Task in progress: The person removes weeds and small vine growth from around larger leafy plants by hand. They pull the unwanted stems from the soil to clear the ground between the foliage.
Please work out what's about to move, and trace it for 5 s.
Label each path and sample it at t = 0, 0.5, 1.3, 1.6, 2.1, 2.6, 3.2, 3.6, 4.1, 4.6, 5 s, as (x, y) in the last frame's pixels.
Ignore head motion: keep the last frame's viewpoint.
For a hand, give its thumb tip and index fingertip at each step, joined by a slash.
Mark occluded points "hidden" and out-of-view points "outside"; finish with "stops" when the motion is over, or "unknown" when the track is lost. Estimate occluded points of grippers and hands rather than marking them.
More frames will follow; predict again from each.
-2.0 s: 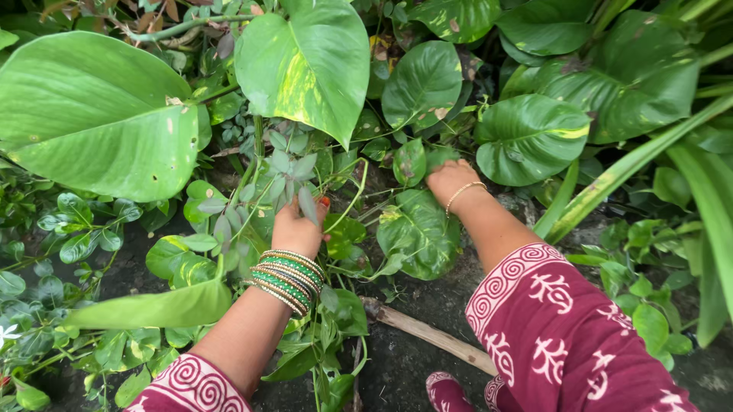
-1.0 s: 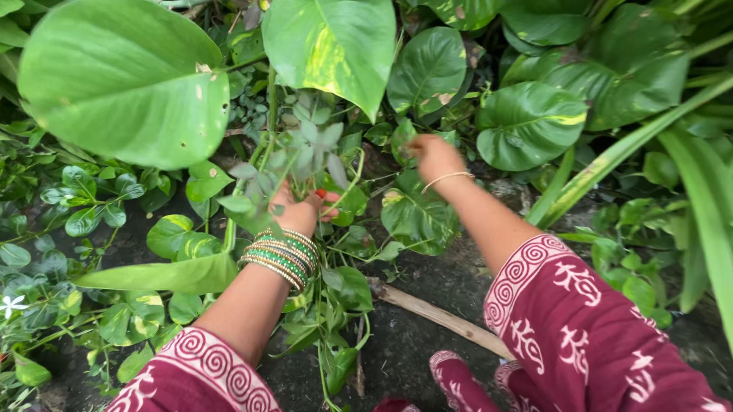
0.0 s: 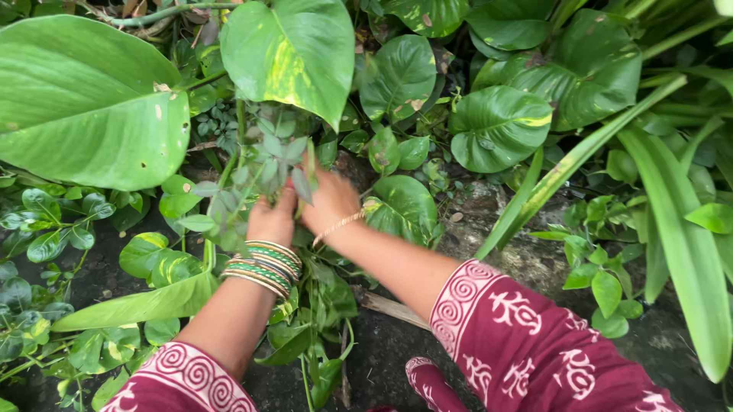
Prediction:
bunch of leafy weeds and vines: (295, 235) (337, 217) (340, 221) (344, 219) (340, 207) (338, 204) (342, 201) (337, 200) (342, 198) (349, 212) (347, 215)
left hand: (288, 188)/(287, 193) (354, 183)/(352, 183) (349, 200)/(350, 204) (353, 198)/(357, 202) (349, 175)/(315, 165) (345, 189)/(321, 179) (357, 182)/(352, 171) (347, 186)/(342, 178) (352, 185)/(347, 174) (363, 192)/(359, 182) (357, 197)/(340, 190)
right hand: (306, 185)/(307, 166) (445, 168)/(444, 157) (459, 170)/(454, 172) (444, 165)/(451, 167) (354, 165)/(352, 168) (419, 157)/(424, 150) (435, 167)/(432, 135) (449, 143)/(448, 150) (371, 164)/(366, 161) (414, 160)/(406, 161) (426, 237)/(436, 231)

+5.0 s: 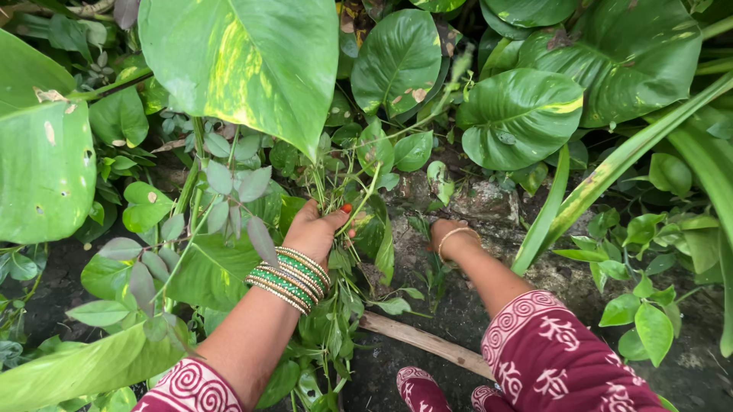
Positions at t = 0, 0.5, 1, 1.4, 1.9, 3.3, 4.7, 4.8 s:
bunch of leafy weeds and vines: (332, 231) (363, 179) hidden hidden hidden hidden hidden hidden
left hand: (343, 212)/(324, 199) (401, 191)/(380, 152) unknown
right hand: (429, 247)/(441, 238) (378, 156)/(386, 158) unknown

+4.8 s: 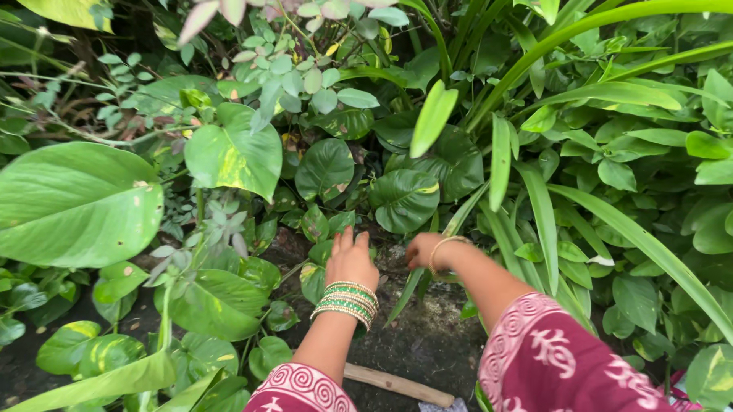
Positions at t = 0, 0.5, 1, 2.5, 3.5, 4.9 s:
thin weed sprigs: hidden hidden hidden (384, 226) (384, 226) (366, 228)
dark pothos leaf with yellow streak: (404, 200) (404, 200) (395, 217) (335, 225) (337, 232) (327, 222)
left hand: (363, 260)/(363, 232) (343, 258)/(346, 236) (329, 258)/(335, 231) (317, 251)/(313, 225) (318, 262)/(315, 236) (311, 252)/(305, 224)
right hand: (414, 266)/(411, 257) (403, 243)/(394, 236) (393, 205)/(412, 183) (343, 257)/(340, 230) (399, 233)/(400, 229) (371, 236)/(376, 235)

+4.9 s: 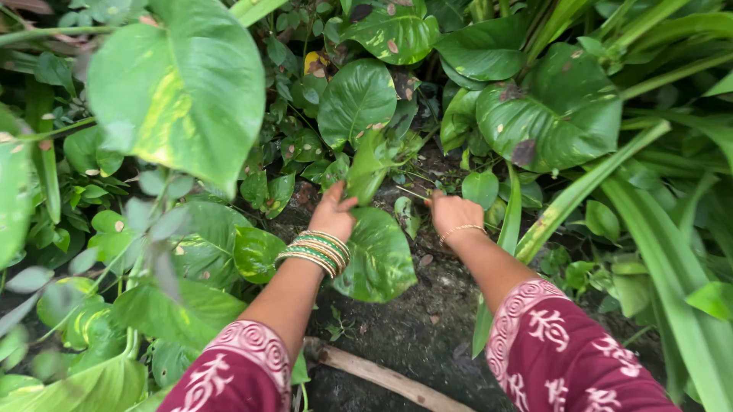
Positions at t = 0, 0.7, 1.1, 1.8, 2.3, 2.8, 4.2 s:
thin weed sprigs: (426, 192) (403, 177) (409, 183) (413, 168) (336, 136) hidden hidden
dark pothos leaf with yellow streak: (369, 168) (356, 150) (358, 163) (378, 150) hidden hidden hidden
left hand: (346, 223)/(341, 181) (340, 198)/(329, 156) (339, 208)/(324, 174) (364, 204)/(350, 165) (331, 222)/(311, 132) unknown
right hand: (432, 205)/(438, 204) (414, 185)/(412, 176) (414, 187)/(417, 185) (426, 176)/(421, 175) (363, 203)/(361, 196) unknown

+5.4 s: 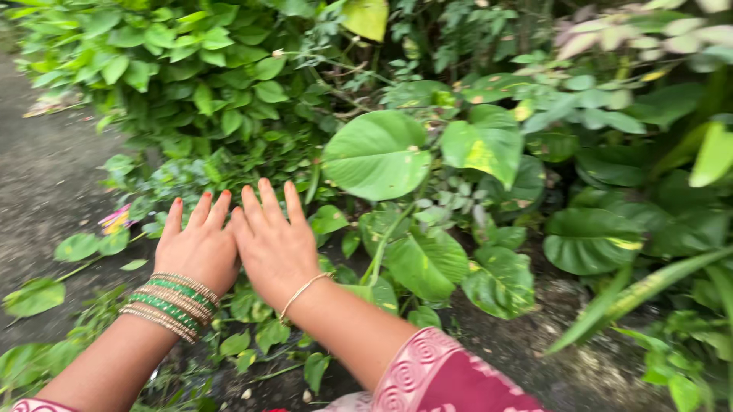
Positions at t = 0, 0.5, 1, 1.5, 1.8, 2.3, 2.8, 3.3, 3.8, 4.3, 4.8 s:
small weed with pale green leaf: (528, 259) (528, 259) (528, 259) (528, 259) (528, 259) (528, 259) (523, 248) (520, 270) (495, 270) (499, 258) (486, 268)
pothos vine with mottled leaf: (498, 282) (498, 282) (498, 282) (498, 282) (498, 282) (489, 285) (491, 283) (477, 291) (446, 255) (445, 237) (442, 242)
left hand: (230, 247)/(234, 211) (483, 208)/(483, 160) (603, 256)/(623, 214) (548, 238)/(572, 217) (526, 250)/(543, 242) (485, 258)/(490, 258) (475, 260)/(486, 253) (480, 272)/(469, 267) (463, 272)/(458, 266) (442, 242)/(433, 243) (437, 253)/(435, 252)
right hand: (246, 239)/(239, 205) (512, 210)/(510, 164) (646, 251)/(640, 219) (658, 248)/(647, 240) (604, 257)/(589, 250) (549, 287)/(535, 271) (537, 272)/(530, 256) (539, 277)/(533, 273) (521, 283)/(513, 273) (521, 273)/(515, 264) (503, 261)/(493, 252)

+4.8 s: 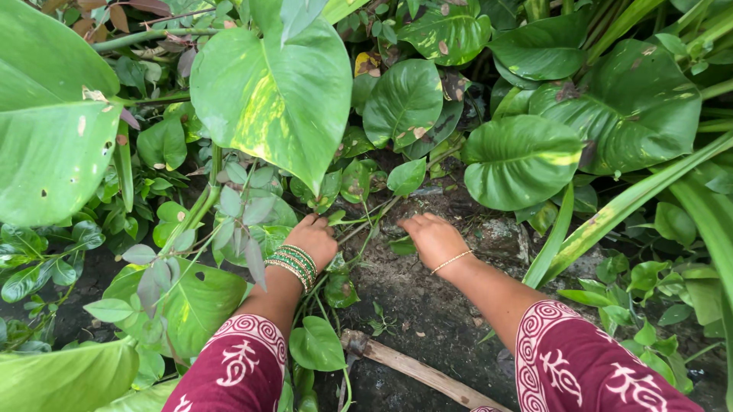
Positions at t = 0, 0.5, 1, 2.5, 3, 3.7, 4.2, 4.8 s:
small weed with pale green leaf: (402, 245) (348, 217) (383, 217) (459, 210) (456, 218) (448, 221) (455, 184) (460, 223)
pothos vine with mottled leaf: (337, 220) (338, 232) (343, 229) (358, 226) (357, 225) (351, 224) (359, 224) (359, 231)
left hand: (325, 247)/(323, 245) (329, 254)/(329, 251) (329, 255)/(329, 250) (361, 247)/(354, 243) (361, 248)/(355, 245) (360, 253)/(356, 246) (362, 244)/(361, 243) (371, 267)/(360, 256)
right hand: (418, 239)/(403, 227) (365, 229)/(363, 224) (391, 234)/(390, 234) (483, 207)/(477, 203) (476, 214)/(472, 211) (472, 217)/(470, 216) (468, 193)/(468, 184) (485, 233)/(478, 223)

